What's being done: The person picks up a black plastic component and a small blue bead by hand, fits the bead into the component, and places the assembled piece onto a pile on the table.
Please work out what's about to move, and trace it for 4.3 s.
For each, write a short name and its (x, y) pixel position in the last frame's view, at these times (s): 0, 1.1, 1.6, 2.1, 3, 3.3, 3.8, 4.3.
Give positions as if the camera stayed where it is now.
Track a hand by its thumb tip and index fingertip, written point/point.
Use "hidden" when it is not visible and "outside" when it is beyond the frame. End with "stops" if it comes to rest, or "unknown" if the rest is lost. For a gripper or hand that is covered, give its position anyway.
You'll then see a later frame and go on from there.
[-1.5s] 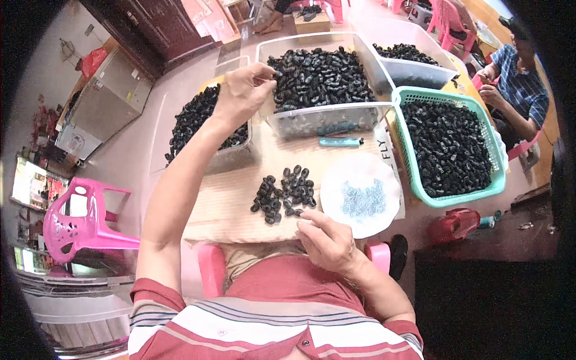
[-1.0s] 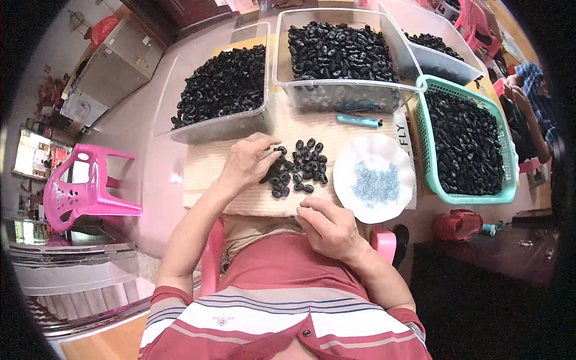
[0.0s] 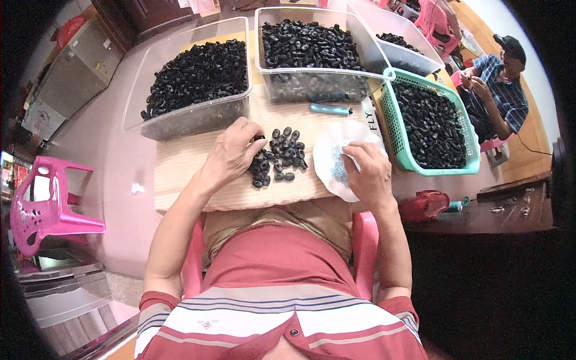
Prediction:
black plastic component: (259, 139) (268, 156) (273, 162) (279, 170) (287, 186) (287, 191) (274, 172) (256, 156)
small blue bead: hidden hidden hidden (349, 150) (293, 185) hidden hidden hidden
left hand: (262, 142)/(260, 136) (262, 161)/(263, 155) (269, 167)/(270, 160) (277, 177)/(279, 168) (286, 193)/(283, 185) (287, 195)/(283, 188) (273, 179)/(269, 173) (257, 162)/(250, 157)
right hand: (347, 158)/(347, 151) (357, 149)/(354, 142) (360, 147)/(360, 140) (346, 154)/(349, 146) (294, 187)/(298, 181) (291, 191)/(294, 187) (276, 150)/(276, 141) (274, 146)/(270, 143)

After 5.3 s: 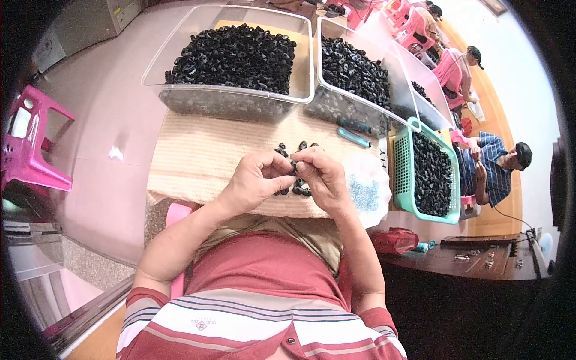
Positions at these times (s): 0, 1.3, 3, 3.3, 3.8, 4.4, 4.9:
black plastic component: (293, 171) (298, 180) (294, 189) (295, 184) (291, 184) stops
black oval plastic cap: (294, 165) (301, 177) (296, 188) (296, 184) (292, 184) stops
left hand: (292, 181)/(290, 171) (295, 185)/(294, 178) (290, 193)/(284, 186) (289, 189)/(284, 180) (292, 190)/(285, 179) (288, 188)/(280, 180) (288, 184)/(276, 179)
right hand: (298, 165)/(293, 160) (301, 180)/(302, 172) (298, 193)/(299, 188) (300, 189)/(299, 178) (290, 191)/(295, 180) (288, 194)/(295, 186) (286, 193)/(294, 187)

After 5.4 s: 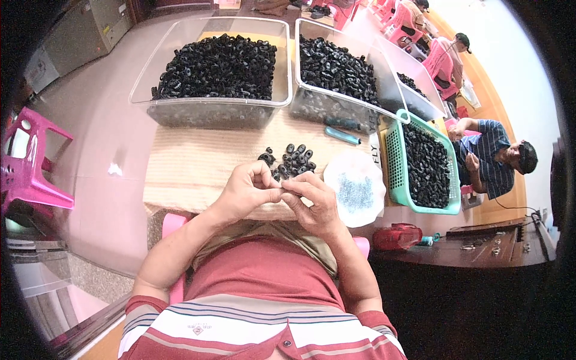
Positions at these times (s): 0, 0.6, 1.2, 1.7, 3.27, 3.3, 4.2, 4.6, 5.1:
black plastic component: (281, 185) (286, 191) (286, 195) (282, 184) (314, 161) (318, 153) hidden hidden hidden
black oval plastic cap: (282, 185) (287, 191) (287, 195) (283, 184) (315, 161) (319, 153) hidden hidden hidden
left hand: (282, 190)/(270, 185) (285, 196)/(271, 194) (283, 202)/(267, 194) (281, 188)/(267, 182) (308, 168)/(313, 158) (313, 158)/(319, 149) (271, 145)/(270, 138) (276, 150)/(276, 140) (284, 152)/(291, 141)
right hand: (283, 198)/(285, 183) (289, 192)/(288, 188) (290, 197)/(288, 193) (281, 200)/(283, 178) (306, 219)/(313, 209) (304, 220)/(311, 210) (297, 221)/(300, 215) (293, 224)/(295, 218) (311, 216)/(314, 210)

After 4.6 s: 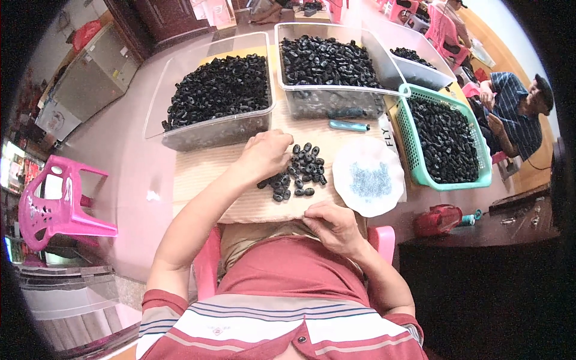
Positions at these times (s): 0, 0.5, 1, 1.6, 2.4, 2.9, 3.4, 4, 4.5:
black plastic component: hidden (292, 149) (284, 164) (284, 170) (305, 189) (305, 192) (308, 200) (304, 193) (304, 191)
left hand: (286, 153)/(284, 144) (292, 154)/(297, 142) (285, 169)/(285, 160) (283, 177)/(285, 168) (294, 186)/(296, 181) (296, 192)/(297, 187) (302, 202)/(300, 197) (300, 197)/(297, 192) (299, 193)/(295, 191)
right hand: (308, 221)/(309, 215) (324, 212)/(325, 205) (380, 162)/(379, 155) (373, 161)/(372, 157) (309, 201)/(311, 194) (309, 200)/(311, 191) (310, 209)/(304, 192) (301, 161)/(301, 152) (297, 162)/(301, 157)

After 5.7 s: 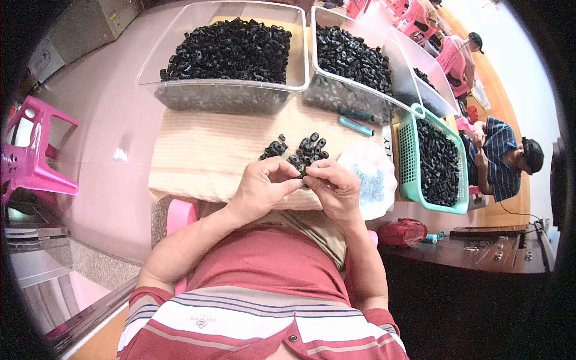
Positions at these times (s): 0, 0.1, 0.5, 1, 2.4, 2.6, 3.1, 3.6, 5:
black oval plastic cap: (304, 173) (304, 174) (303, 181) (302, 182) (302, 185) (301, 187) (302, 180) (302, 180) hidden
left hand: (299, 182)/(296, 179) (298, 182)/(295, 179) (298, 187)/(293, 180) (297, 188)/(290, 183) (297, 190)/(291, 184) (296, 191)/(290, 186) (296, 186)/(289, 179) (299, 184)/(291, 179) (348, 61)/(350, 52)
right hand: (305, 180)/(308, 172) (306, 181)/(307, 172) (304, 187)/(305, 179) (304, 186)/(304, 180) (306, 188)/(306, 183) (305, 190)/(306, 186) (304, 184)/(306, 175) (301, 190)/(304, 173) (318, 207)/(327, 199)

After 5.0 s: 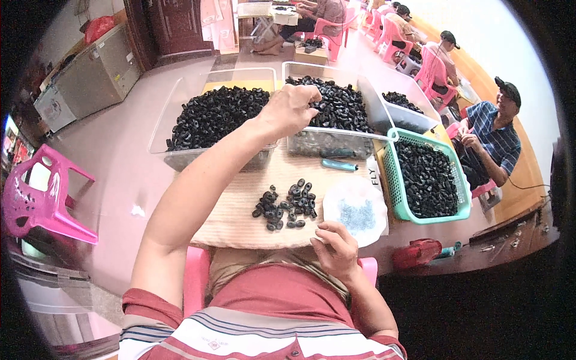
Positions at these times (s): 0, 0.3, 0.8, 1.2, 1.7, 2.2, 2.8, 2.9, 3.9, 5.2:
black plastic component: hidden hidden hidden hidden hidden hidden (296, 181) (296, 180) (292, 186) (294, 206)
left hand: (315, 110)/(316, 101) (268, 114)/(265, 109) (244, 151)/(248, 140) (243, 127)/(241, 122) (284, 191)/(284, 185) (289, 191)/(294, 185) (296, 186)/(296, 180) (298, 184)/(298, 178) (291, 189)/(292, 185) (289, 213)/(291, 207)
right hand: (312, 241)/(318, 232) (320, 237)/(324, 231) (320, 240)/(322, 235) (318, 238)/(321, 231) (316, 242)/(318, 234) (315, 242)/(316, 237) (313, 243)/(314, 238) (313, 243)/(314, 237) (314, 243)/(315, 238) (354, 197)/(352, 192)

